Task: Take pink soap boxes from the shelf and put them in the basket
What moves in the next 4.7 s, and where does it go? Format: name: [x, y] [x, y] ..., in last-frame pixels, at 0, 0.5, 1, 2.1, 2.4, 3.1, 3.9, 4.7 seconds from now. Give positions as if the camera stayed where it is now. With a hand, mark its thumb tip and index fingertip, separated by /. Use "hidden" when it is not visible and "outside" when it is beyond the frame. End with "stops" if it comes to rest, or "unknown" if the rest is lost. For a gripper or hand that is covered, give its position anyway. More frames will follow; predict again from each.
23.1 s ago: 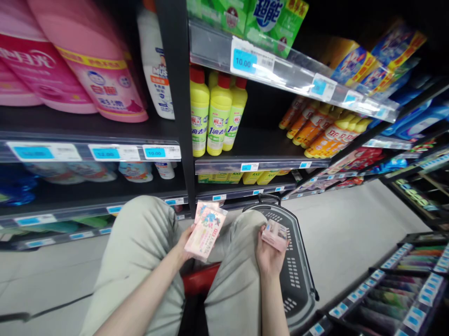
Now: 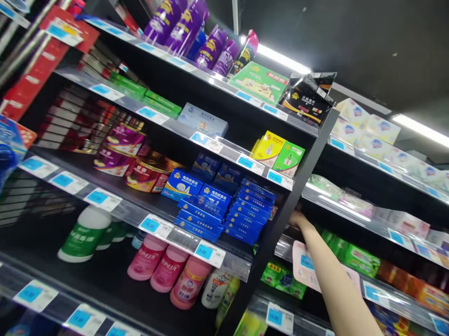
pink soap box: hidden [328, 240] outside outside outside outside outside hidden

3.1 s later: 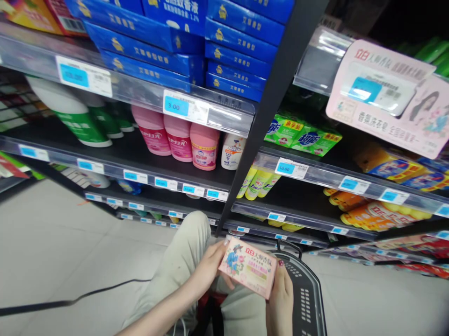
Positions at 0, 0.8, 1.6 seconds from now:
pink soap box: [248, 267] [258, 281] [256, 334]
left hand: [235, 240]/[240, 249] [229, 254]/[244, 244] outside/[265, 308]
right hand: [274, 261]/[260, 261] [256, 291]/[272, 274] outside/[260, 314]

